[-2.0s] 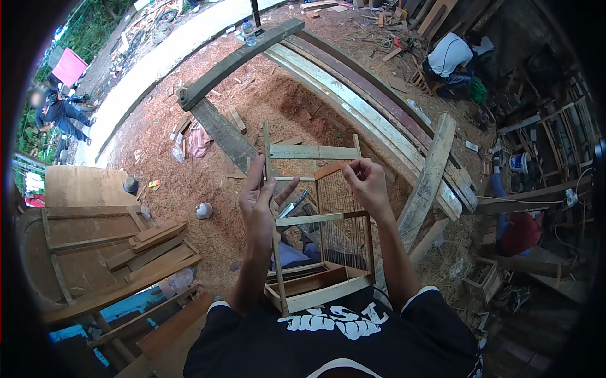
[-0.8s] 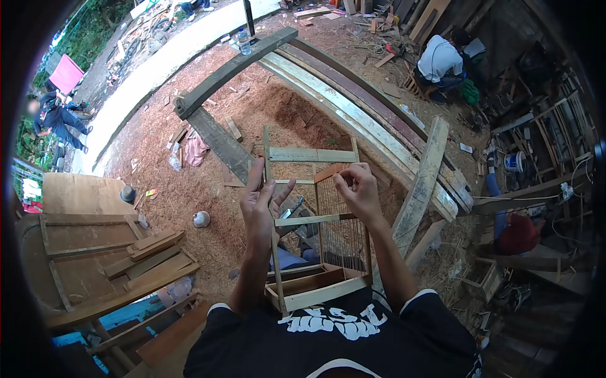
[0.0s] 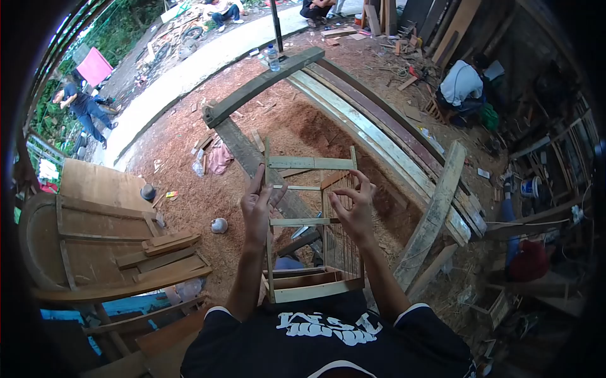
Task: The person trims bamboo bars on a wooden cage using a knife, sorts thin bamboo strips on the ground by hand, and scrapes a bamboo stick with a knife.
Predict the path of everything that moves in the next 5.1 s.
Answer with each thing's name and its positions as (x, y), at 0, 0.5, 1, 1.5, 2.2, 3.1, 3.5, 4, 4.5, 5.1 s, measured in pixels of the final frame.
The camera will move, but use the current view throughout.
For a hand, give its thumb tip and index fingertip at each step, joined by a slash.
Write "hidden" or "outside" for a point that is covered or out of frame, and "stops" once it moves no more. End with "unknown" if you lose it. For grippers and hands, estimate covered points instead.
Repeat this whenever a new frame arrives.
wooden cage with bamboo bars: (311, 227) (286, 217) (269, 199) (267, 185) (263, 193) (281, 186) (281, 186) (281, 186) hidden hidden
left hand: (268, 185)/(263, 167) (242, 178)/(240, 168) (232, 165)/(237, 160) (223, 165)/(234, 164) (234, 173)/(238, 172) (259, 192)/(256, 178) (317, 269)/(320, 262) (390, 355)/(391, 351) (415, 357)/(415, 353) (454, 351)/(451, 351)
right hand: (330, 197)/(334, 193) (293, 184)/(298, 182) (290, 189)/(301, 171) (283, 180)/(299, 164) (277, 193)/(290, 170) (291, 215)/(299, 204) (329, 293)/(335, 285) (376, 376)/(381, 374) outside outside

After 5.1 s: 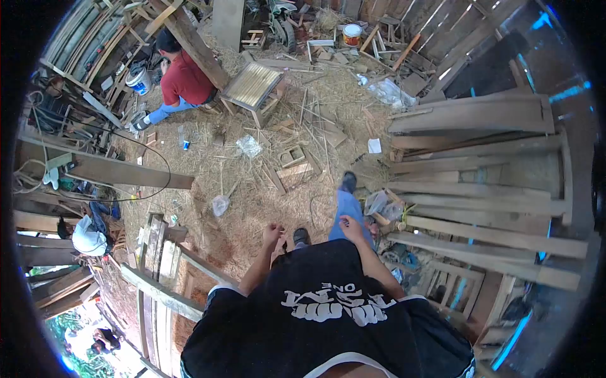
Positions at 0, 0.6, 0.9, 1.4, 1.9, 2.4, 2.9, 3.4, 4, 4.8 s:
left hand: (280, 223)/(281, 225) (328, 126)/(327, 129) (329, 98)/(329, 100) (328, 83)/(328, 85) (337, 90)/(337, 92) (326, 122)/(325, 124) (326, 135)/(320, 136) (323, 137)/(321, 136) (317, 125)/(316, 128) (313, 129)/(313, 130)
right hand: (339, 222)/(340, 216) (368, 123)/(366, 122) (362, 98)/(361, 96) (360, 76)/(358, 76) (354, 78)/(351, 78) (338, 107)/(335, 107) (325, 122)/(323, 119) (320, 113)/(320, 112) (321, 113)/(320, 111) (316, 113)/(312, 114)

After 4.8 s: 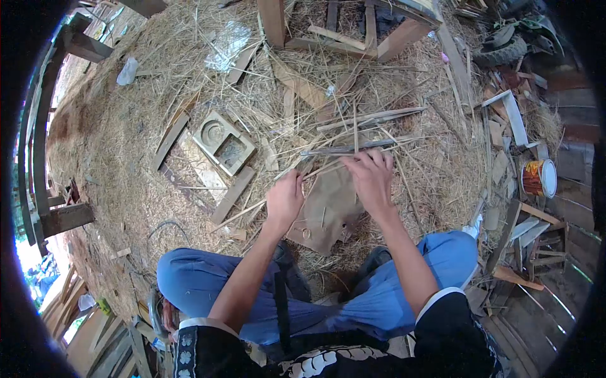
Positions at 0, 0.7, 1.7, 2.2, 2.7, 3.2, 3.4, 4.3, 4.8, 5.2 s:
long flat bamboo stick: hidden (415, 153) (415, 153) (415, 153) (415, 153) (415, 153) (415, 153) (415, 153) (401, 159) (405, 177)
thin pale bamboo strip: (356, 142) (390, 150) (410, 163) (374, 147) (340, 151) (327, 152) (318, 152) (312, 145) (345, 157) (357, 146)
tan bamboo strip: hidden (349, 156) (349, 156) (349, 156) (349, 156) (344, 166) (347, 156) (336, 148) (339, 129) (358, 127)
gray weathered bamboo strip: (347, 148) (347, 148) (347, 148) (347, 148) (347, 148) (347, 148) (347, 148) (353, 173) (363, 174) (363, 174)
left hand: (300, 178)/(298, 177) (329, 174)/(328, 175) (379, 199)/(377, 194) (355, 163)/(359, 167) (332, 157)/(338, 160) (320, 160)/(328, 161) (314, 159)/(320, 158) (310, 157)/(312, 153) (327, 161)/(328, 158) (349, 161)/(349, 158)
right hand: (353, 170)/(345, 159) (381, 161)/(380, 153) (410, 147)/(407, 140) (384, 156)/(391, 143) (351, 172)/(357, 154) (350, 183)/(350, 173) (358, 178)/(356, 170) (340, 175)/(336, 167) (403, 156)/(409, 148) (403, 175)/(406, 172)

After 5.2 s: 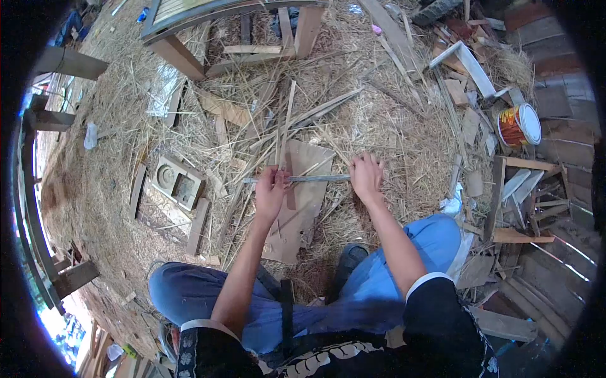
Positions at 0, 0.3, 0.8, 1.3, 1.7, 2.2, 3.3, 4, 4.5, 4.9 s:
long flat bamboo stick: (356, 168) (351, 146) (343, 156) (294, 130) (283, 135) (240, 177) (280, 141) (284, 182) (283, 175) (275, 179)
thin pale bamboo strip: (279, 156) (278, 157) (271, 155) (265, 155) (281, 168) (293, 115) stops
tan bamboo strip: (286, 134) (288, 134) (278, 150) (269, 170) (277, 171) (257, 198) (275, 168) (288, 165) stops
gray weathered bamboo strip: (308, 179) (308, 179) (308, 179) (308, 202) (274, 241) stops
left hand: (281, 172)/(282, 168) (282, 170)/(282, 167) (281, 176)/(281, 173) (265, 182)/(263, 171) (285, 197)/(287, 190) (234, 173)/(241, 167) (250, 174)/(258, 163) (269, 194)/(269, 180) (255, 197)/(260, 183) (250, 199)/(256, 183)
right hand: (350, 168)/(353, 164) (355, 157)/(357, 155) (345, 165)/(351, 159) (285, 151)/(288, 148) (262, 152)/(265, 148) (271, 192)/(276, 177) (270, 172)/(272, 170) (281, 179)/(281, 167) (282, 180)/(282, 174) (280, 180)/(280, 174)

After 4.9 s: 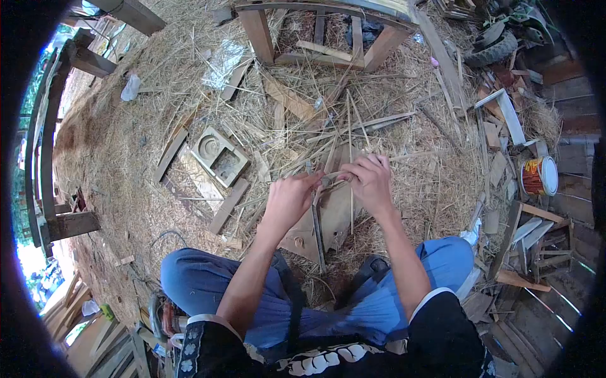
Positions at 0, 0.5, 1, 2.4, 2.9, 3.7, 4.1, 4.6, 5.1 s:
long flat bamboo stick: (333, 175) (342, 155) (328, 161) hidden hidden hidden hidden hidden hidden
left hand: (312, 187)/(321, 173) (306, 169)/(312, 157) (306, 173)/(302, 173) unknown
right hand: (344, 176)/(345, 170) (352, 159)/(355, 152) (336, 165)/(347, 153) unknown

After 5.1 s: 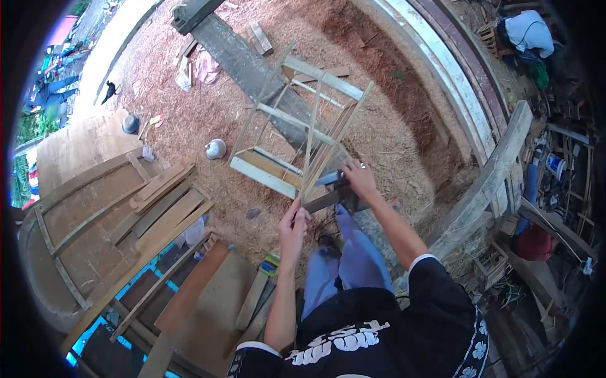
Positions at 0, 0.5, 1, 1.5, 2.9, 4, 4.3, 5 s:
steel-bladed knife: (333, 177) (357, 258) (282, 373) (436, 327) (443, 335) (498, 311) (430, 341) (408, 351)
long flat bamboo stick: (308, 161) (292, 251) (320, 374) (379, 349) (477, 314) (426, 337) (463, 332) (459, 319)
left hand: (302, 210)/(299, 197) (282, 282)/(286, 262) (287, 374)/(292, 375) (335, 364)/(341, 355) (420, 344)/(423, 332) (383, 355)/(389, 344) (404, 356)/(406, 346) (398, 342)/(398, 341)
right hand: (351, 178)/(344, 168) (357, 276)/(361, 270) outside (437, 336)/(440, 332) (447, 346)/(451, 338) (490, 323)/(492, 316) (431, 352)/(436, 345) (412, 360)/(423, 353)

